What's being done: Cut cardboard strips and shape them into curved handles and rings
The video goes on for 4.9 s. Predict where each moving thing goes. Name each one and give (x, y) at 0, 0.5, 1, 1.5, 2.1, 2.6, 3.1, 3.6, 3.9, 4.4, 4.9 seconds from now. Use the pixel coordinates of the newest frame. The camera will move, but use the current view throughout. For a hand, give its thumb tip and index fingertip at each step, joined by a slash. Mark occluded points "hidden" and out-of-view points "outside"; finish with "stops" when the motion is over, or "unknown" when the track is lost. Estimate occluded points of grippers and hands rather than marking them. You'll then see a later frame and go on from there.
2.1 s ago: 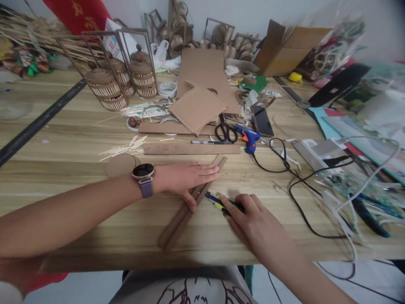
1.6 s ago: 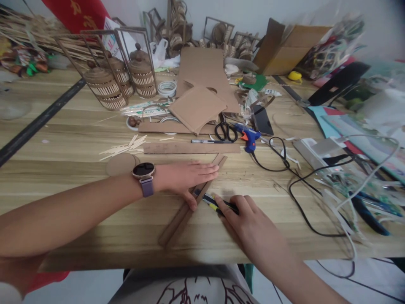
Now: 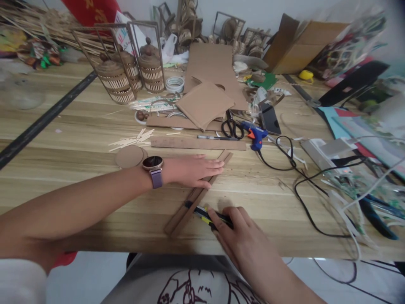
black and yellow utility knife: (214, 220) (213, 231) (208, 227) (211, 222) (207, 232) (207, 242) (260, 185) (264, 179) (271, 177) (253, 172) (247, 171)
narrow cardboard strip: (204, 192) (204, 194) (201, 197) (204, 191) (205, 189) (205, 190) (200, 188) (174, 153) (174, 153) (182, 145) (194, 151)
wide cardboard strip: (197, 191) (197, 191) (197, 191) (197, 191) (197, 191) (197, 191) (197, 191) (206, 184) (207, 193) (201, 199) (201, 199)
left hand: (213, 189)/(225, 172) (213, 189)/(225, 172) (218, 190)/(224, 167) (225, 200)/(228, 179) (222, 198)/(227, 178) (221, 199)/(230, 178) (198, 187)/(203, 186) (199, 209)/(197, 195) (191, 200)/(198, 193) (180, 176)/(180, 169) (192, 158)/(191, 161)
right hand: (222, 229)/(211, 211) (218, 237)/(205, 218) (214, 233)/(201, 217) (213, 228)/(199, 212) (214, 236)/(197, 220) (220, 243)/(200, 234) (262, 191)/(258, 175) (265, 184)/(264, 169) (269, 183)/(273, 166) (252, 177)/(251, 163) (245, 171)/(241, 163)

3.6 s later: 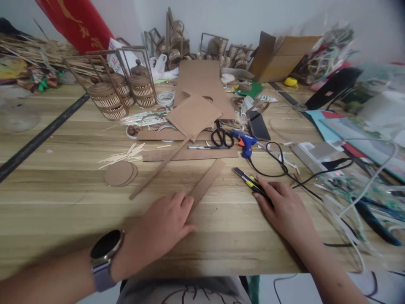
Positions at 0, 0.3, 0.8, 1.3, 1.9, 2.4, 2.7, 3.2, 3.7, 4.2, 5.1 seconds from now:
black and yellow utility knife: (256, 186) (262, 184) (244, 179) (236, 180) (246, 183) stops
narrow cardboard strip: (162, 167) (162, 167) (170, 157) (180, 163) (165, 141) (163, 148) (164, 148) (163, 146) (162, 144) (164, 144) (175, 147)
wide cardboard strip: (195, 197) (196, 207) (190, 213) stops
left hand: (190, 223)/(188, 208) (180, 215)/(188, 206) (169, 189)/(170, 182) (178, 172)/(179, 173) (185, 164)/(184, 160) (182, 164)/(185, 164) (186, 167)/(186, 168) (189, 169)/(186, 170) (188, 171)/(186, 171) (189, 170)/(187, 170) (189, 173)/(193, 174)
right hand: (257, 192)/(255, 176) (259, 191)/(263, 173) (242, 185)/(241, 171) (234, 181)/(230, 172) (185, 189)/(190, 189) (195, 185)/(191, 187) (194, 187)/(188, 188) (195, 187)/(191, 192) (196, 188)/(191, 192) stops

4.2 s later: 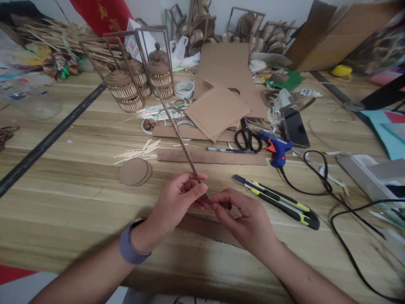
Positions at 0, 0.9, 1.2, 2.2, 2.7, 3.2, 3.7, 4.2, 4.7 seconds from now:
black and yellow utility knife: (276, 200) (276, 200) (276, 200) (267, 193) (279, 197) (241, 211) (242, 206) (241, 209) (244, 202)
narrow cardboard strip: (184, 148) (196, 152) (219, 171) (213, 198) (215, 203) (216, 200) (218, 202) (219, 203) (220, 206)
left hand: (212, 183)/(207, 179) (212, 185)/(213, 182) (224, 205)/(217, 215) (218, 193)/(220, 195) (218, 208)/(225, 201) (223, 225)/(229, 203) (220, 227)/(224, 214) (223, 230)/(224, 215) (225, 232)/(226, 214)
right hand: (216, 202)/(211, 208) (217, 204)/(213, 209) (223, 182)/(226, 184) (264, 190)/(264, 186) (267, 199)/(275, 193) (233, 220)/(228, 197) (233, 213)/(230, 194) (232, 219)/(228, 196) (236, 211)/(233, 191)

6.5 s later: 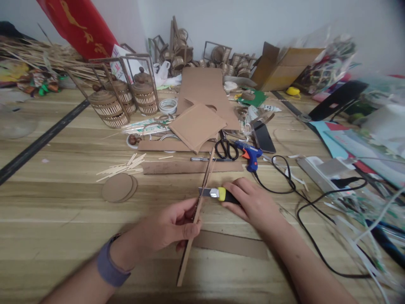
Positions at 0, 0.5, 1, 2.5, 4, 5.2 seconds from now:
black and yellow utility knife: (230, 197) (227, 198) (232, 195) (233, 191) (246, 180) (244, 187)
narrow cardboard strip: (199, 210) (199, 213) (199, 215) (187, 216) (189, 221) (214, 196)
left hand: (205, 228)/(214, 206) (206, 226)/(213, 201) (201, 231)/(209, 192) (200, 212)/(203, 191) (202, 223)/(208, 200) (204, 214)/(210, 225)
right hand: (222, 202)/(221, 187) (218, 205)/(219, 190) (223, 201)/(223, 186) (224, 196)/(224, 184) (239, 182)/(239, 173) (220, 178)/(223, 187)

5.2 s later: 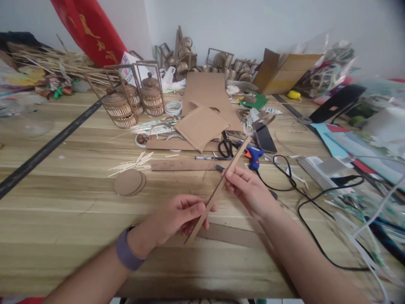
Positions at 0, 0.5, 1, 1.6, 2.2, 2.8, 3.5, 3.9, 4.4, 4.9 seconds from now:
narrow cardboard strip: (219, 188) (185, 169) (179, 163) (181, 146) (184, 142) (192, 149) (212, 148) (213, 150) (213, 152) (220, 157)
left hand: (210, 203)/(215, 216) (197, 186)/(195, 186) (198, 187)/(192, 181) (201, 196)/(197, 183) (201, 196)/(199, 183) (203, 195)/(199, 182) (202, 202)/(205, 208) (203, 203)/(207, 210) (196, 207)/(198, 214) (193, 208)/(197, 213)
right hand: (224, 172)/(226, 181) (205, 203)/(203, 206) (207, 205)/(202, 209) (205, 206)/(201, 212) (204, 208)/(204, 215) (205, 210)/(205, 216) (207, 201)/(210, 210) (207, 202)/(210, 210) (206, 204)/(208, 211) (207, 205)/(210, 211)

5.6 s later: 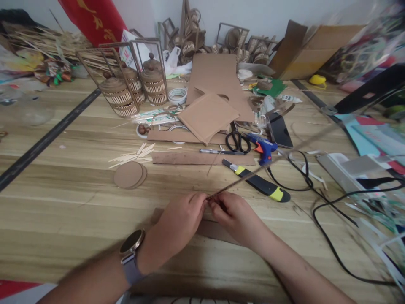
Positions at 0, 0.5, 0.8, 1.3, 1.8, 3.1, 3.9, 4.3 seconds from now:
narrow cardboard strip: (291, 152) (233, 147) (224, 149) (211, 162) (216, 158) (211, 169) (214, 171) (209, 172)
left hand: (199, 203)/(204, 207) (203, 194)/(203, 208) (202, 200)/(204, 211) (205, 202)/(208, 207) (208, 200)/(204, 213) (210, 203)/(207, 222) (212, 206)/(208, 223) (217, 209)/(215, 214)
right hand: (213, 204)/(215, 213) (207, 202)/(205, 196) (213, 200)/(207, 200) (220, 196)/(216, 198) (216, 201)/(208, 203) (222, 199)/(218, 201) (218, 199)/(215, 203) (223, 200)/(220, 204)

